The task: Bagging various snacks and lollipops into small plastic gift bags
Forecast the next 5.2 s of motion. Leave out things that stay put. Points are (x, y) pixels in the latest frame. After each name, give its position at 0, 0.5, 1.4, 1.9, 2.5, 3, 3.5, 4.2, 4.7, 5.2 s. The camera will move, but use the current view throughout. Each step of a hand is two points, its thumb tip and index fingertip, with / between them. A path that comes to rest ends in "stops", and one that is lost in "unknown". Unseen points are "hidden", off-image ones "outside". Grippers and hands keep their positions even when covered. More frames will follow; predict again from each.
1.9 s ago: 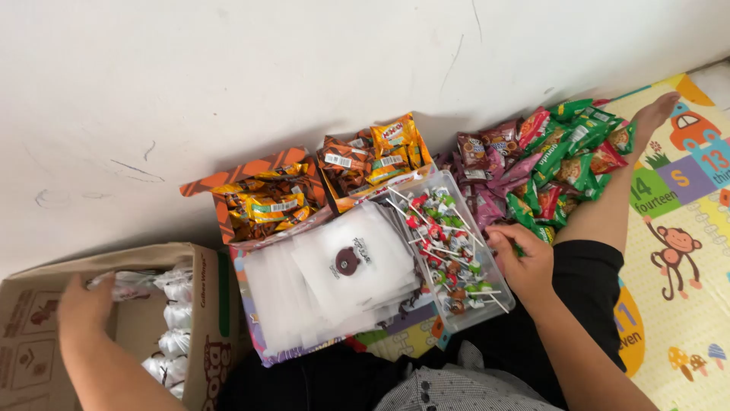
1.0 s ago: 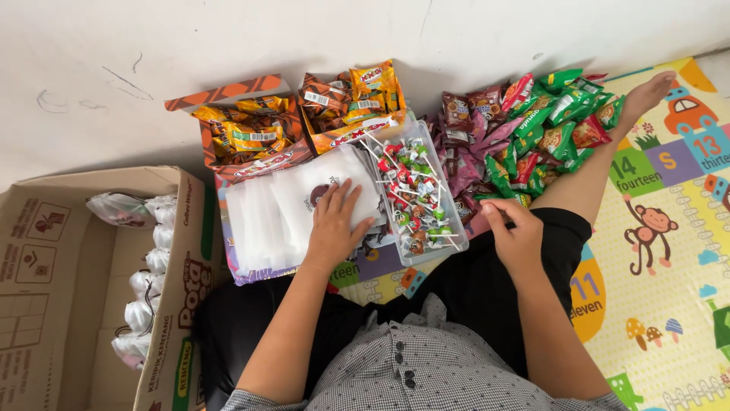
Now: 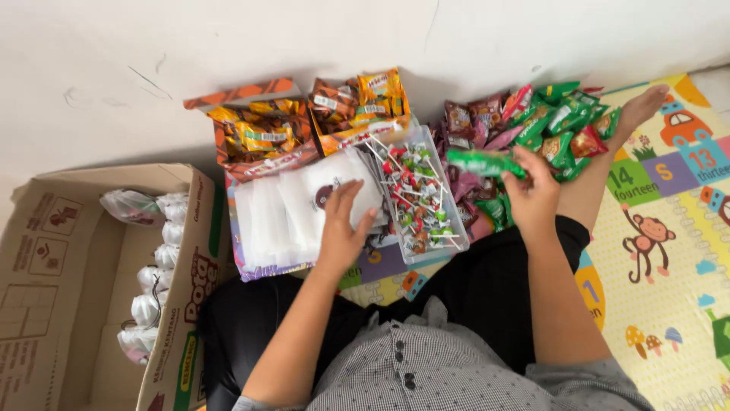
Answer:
green Garuda Rosta snack packet: (485, 163) (408, 210) (397, 233) (417, 131) (388, 125) (395, 121) stops
pink Hello Panda snack packet: hidden hidden hidden hidden hidden (498, 136) (497, 123) (410, 215) (403, 195) (406, 144)
left hand: (376, 211)/(364, 181) (411, 229)/(393, 193) (393, 233)/(384, 218) (349, 199)/(339, 185) (347, 200)/(340, 185) (344, 202)/(337, 186) (343, 201)/(337, 185) (415, 221)/(399, 224) (383, 208)/(379, 196) (357, 213)/(354, 201)
right hand: (506, 173)/(515, 149) (441, 214)/(435, 183) (414, 223)/(418, 208) (427, 122)/(438, 119) (415, 115)/(439, 94) (493, 153)/(492, 139) (517, 134)/(523, 133) (416, 213)/(419, 211) (405, 197)/(414, 183) (407, 146)/(422, 128)

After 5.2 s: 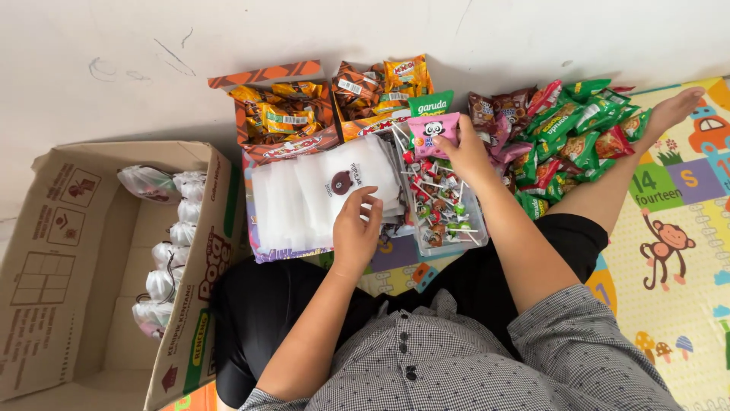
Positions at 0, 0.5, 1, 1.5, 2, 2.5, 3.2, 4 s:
small yellow-orange snack packet: hidden hidden (264, 115) (389, 201) (409, 210) (444, 153) (436, 157) (432, 161)
left hand: (378, 203)/(375, 190) (318, 150)/(305, 137) (285, 134)/(279, 117) (383, 207)/(392, 205) (399, 208)/(392, 210) (382, 209)/(375, 193) (380, 205)/(372, 190) (375, 209)/(372, 208)
right hand: (430, 138)/(447, 119) (443, 138)/(478, 109) (453, 172)/(474, 148) (420, 197)/(409, 185) (411, 215)/(414, 194) (443, 156)/(456, 136) (436, 155)/(449, 133) (403, 188)/(409, 179)

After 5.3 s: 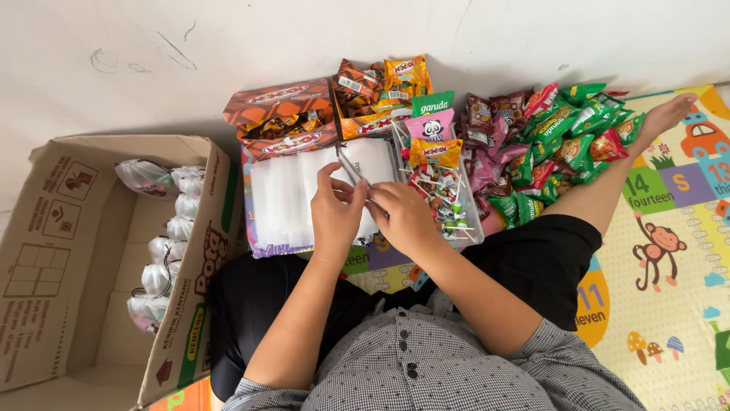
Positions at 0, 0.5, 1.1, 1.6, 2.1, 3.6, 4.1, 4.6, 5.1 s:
green Garuda Rosta snack packet: (432, 105) (432, 105) (425, 113) (465, 122) (407, 196) (369, 200) (372, 222) (314, 207) (327, 214)
small yellow-orange snack packet: (435, 154) (435, 154) (435, 154) (435, 154) (435, 154) (435, 154) (435, 154) (428, 150) (428, 175)
translucent gift bag with bear print: (355, 177) (356, 173) (355, 184) (361, 182) (350, 170) (396, 188) (400, 204) (329, 180) (349, 190)
left hand: (364, 184)/(339, 167) (352, 193)/(360, 186) (362, 196)/(359, 169) (368, 196)/(360, 161) (368, 199)/(369, 157) (324, 172)/(329, 158) (377, 221)/(368, 199) (319, 190)/(306, 187) (338, 199)/(325, 195)
right hand: (365, 202)/(362, 198) (403, 172)/(404, 165) (429, 117)/(429, 106) (482, 120)/(489, 106) (409, 204)/(429, 182) (413, 225)/(408, 214) (416, 222)/(408, 208) (443, 146)/(436, 136) (425, 144)/(431, 130)

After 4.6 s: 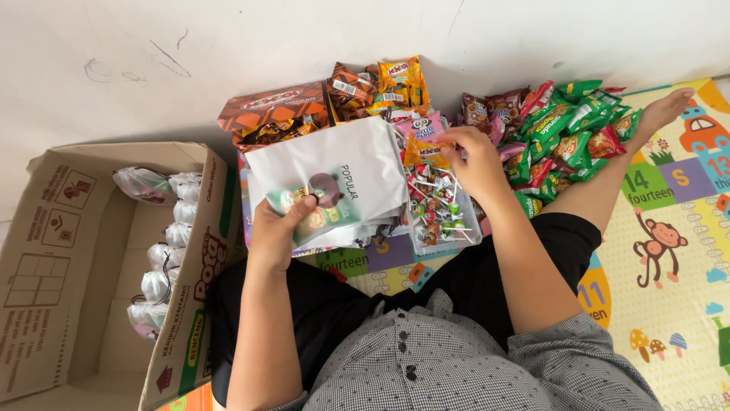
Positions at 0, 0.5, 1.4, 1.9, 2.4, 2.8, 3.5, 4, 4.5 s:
green Garuda Rosta snack packet: (314, 210) (328, 216) (333, 213) (338, 214) (343, 217) (354, 221) (354, 220) (376, 240) hidden
pink Hello Panda snack packet: (423, 128) (424, 137) (430, 162) (442, 165) (442, 179) (405, 193) (373, 198) stops
small yellow-orange snack packet: (427, 152) (426, 178) (426, 178) (426, 178) hidden hidden hidden hidden hidden
translucent gift bag with bear print: (328, 183) (348, 193) (351, 192) (355, 191) (363, 194) (380, 195) (389, 199) (394, 211) (398, 208)
left hand: (319, 192)/(306, 190) (337, 202)/(325, 198) (344, 199)/(331, 197) (348, 200)/(336, 198) (353, 204)/(341, 200) (368, 209)/(354, 204) (393, 233)/(364, 189) (388, 243)/(361, 194) (385, 221)/(345, 171)
right hand: (443, 147)/(435, 136) (425, 145)/(430, 130) (418, 156)/(421, 146) (453, 169)/(461, 139) (450, 184)/(459, 170) (433, 199)/(433, 181) (414, 219)/(412, 200) (419, 219)/(416, 199) (417, 210)/(412, 195)

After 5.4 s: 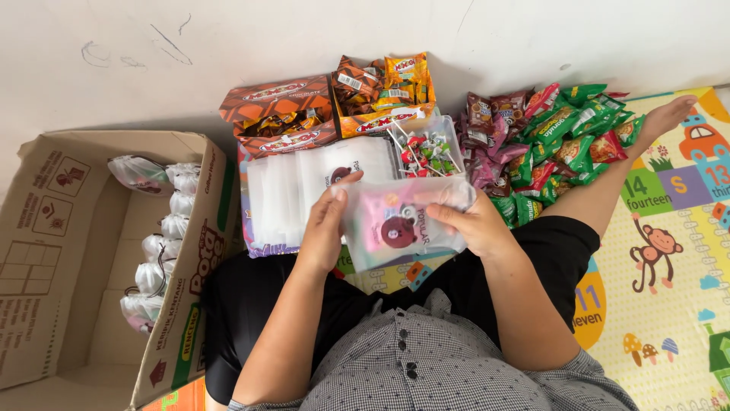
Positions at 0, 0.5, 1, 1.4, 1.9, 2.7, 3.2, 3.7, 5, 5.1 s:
green Garuda Rosta snack packet: hidden hidden hidden (386, 236) (385, 240) (385, 185) (395, 176) (355, 181) stops
pink Hello Panda snack packet: (390, 216) (382, 199) (376, 197) (373, 195) (374, 199) (409, 236) (419, 226) (388, 219) (367, 237) (366, 238)
translucent gift bag with bear print: (406, 220) (410, 204) (406, 205) (404, 205) (404, 210) (407, 185) (421, 171) (385, 169) (383, 190) (385, 191)
left hand: (345, 191)/(359, 175) (396, 219)/(379, 187) (397, 234)/(379, 199) (388, 222)/(370, 192) (391, 236)/(374, 200) (392, 220)/(405, 220) (400, 217)/(378, 185) (378, 202)/(365, 188) (358, 213)/(351, 202) (361, 212)/(354, 199)
right hand: (422, 209)/(424, 204) (431, 213)/(427, 205) (431, 209)/(424, 186) (430, 210)/(425, 194) (432, 207)/(427, 197) (432, 191)/(408, 195) (425, 199)/(431, 184) (417, 198)/(424, 173) (505, 164)/(485, 132) (487, 179)/(492, 134)

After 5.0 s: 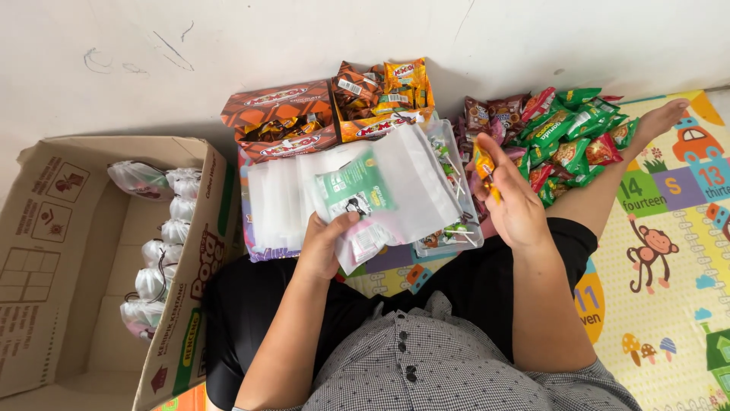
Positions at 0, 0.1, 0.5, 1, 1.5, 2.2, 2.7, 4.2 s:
green Garuda Rosta snack packet: (355, 190) (357, 190) (364, 196) (374, 197) (376, 197) (375, 194) (380, 197) (341, 189)
pink Hello Panda snack packet: (367, 241) (367, 242) (372, 243) (382, 241) (382, 243) (373, 244) hidden hidden
small yellow-orange snack packet: (486, 169) (479, 166) (477, 190) (445, 209) (428, 220) (415, 220) (407, 234) (380, 217)
translucent gift bag with bear print: (383, 194) (385, 195) (391, 201) (399, 209) (400, 209) (399, 207) (400, 214) (378, 184)
left hand: (358, 217)/(351, 205) (362, 216)/(355, 203) (370, 219)/(363, 204) (386, 218)/(359, 193) (393, 213)/(349, 182) (390, 208)/(340, 178) (393, 213)/(349, 183) (368, 195)/(350, 191)
right hand: (503, 168)/(483, 136) (486, 182)/(490, 138) (481, 192)/(500, 156) (475, 195)/(462, 187) (440, 204)/(441, 187) (428, 217)/(434, 204) (416, 227)/(420, 224) (451, 219)/(458, 229)

